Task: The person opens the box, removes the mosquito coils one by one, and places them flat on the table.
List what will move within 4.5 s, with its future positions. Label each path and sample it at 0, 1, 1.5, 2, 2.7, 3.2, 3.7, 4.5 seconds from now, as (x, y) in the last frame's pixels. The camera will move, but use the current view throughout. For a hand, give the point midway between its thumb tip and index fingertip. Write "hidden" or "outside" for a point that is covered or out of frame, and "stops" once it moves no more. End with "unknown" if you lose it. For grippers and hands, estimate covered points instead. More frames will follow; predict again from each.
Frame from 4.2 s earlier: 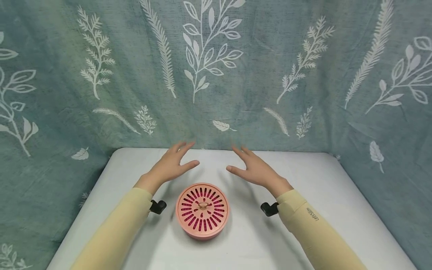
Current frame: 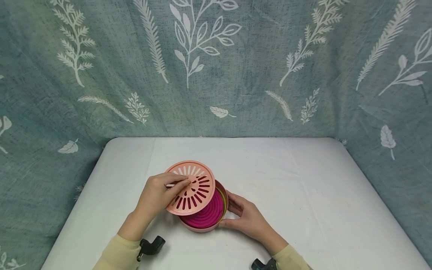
round peach slotted lid: (190, 187) (150, 173) (139, 170) (136, 170) stops
left hand: (194, 180) (155, 164) (145, 160) (142, 161) (140, 156) (150, 161) (167, 176) (182, 195)

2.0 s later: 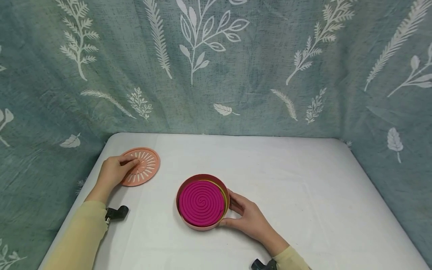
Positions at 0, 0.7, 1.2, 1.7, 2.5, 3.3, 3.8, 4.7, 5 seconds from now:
left hand: (144, 158) (142, 152) (152, 158) (169, 174) (184, 193) (191, 199) stops

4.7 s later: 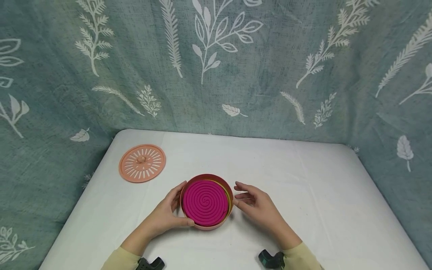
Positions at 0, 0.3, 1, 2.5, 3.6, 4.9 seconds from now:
right hand: (238, 190) (235, 183) (221, 184) (223, 182) (223, 189) (226, 187)

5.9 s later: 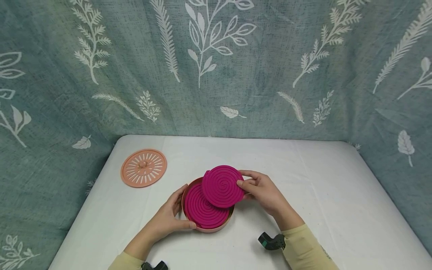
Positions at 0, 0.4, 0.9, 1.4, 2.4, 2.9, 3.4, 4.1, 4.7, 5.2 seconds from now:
magenta mosquito coil: (223, 186) (237, 175) (245, 165) (249, 160) (248, 156) stops
right hand: (241, 176) (254, 168) (261, 159) (263, 153) (262, 150) (262, 151) (261, 150) (260, 150) (264, 151) (267, 153)

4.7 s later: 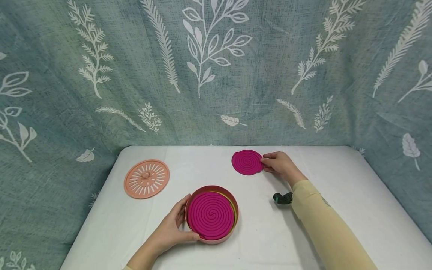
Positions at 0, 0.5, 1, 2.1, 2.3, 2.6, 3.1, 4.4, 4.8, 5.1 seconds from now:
right hand: (266, 158) (269, 159) (269, 159) (257, 165) (253, 167) (250, 169) (239, 175) (216, 188) stops

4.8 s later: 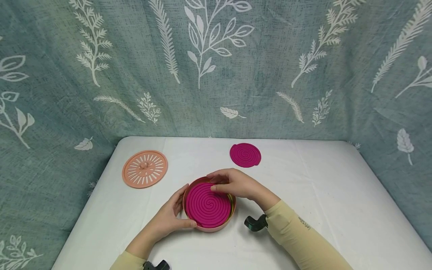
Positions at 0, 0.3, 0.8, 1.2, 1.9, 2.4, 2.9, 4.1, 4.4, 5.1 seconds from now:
magenta mosquito coil: (208, 205) (208, 205) (208, 205) (208, 205) (209, 205) (209, 204) (209, 205) (209, 203) (212, 197) (223, 180)
right hand: (215, 182) (215, 181) (216, 180) (217, 179) (217, 180) (217, 182) (218, 185) (221, 184) (223, 179) (237, 165)

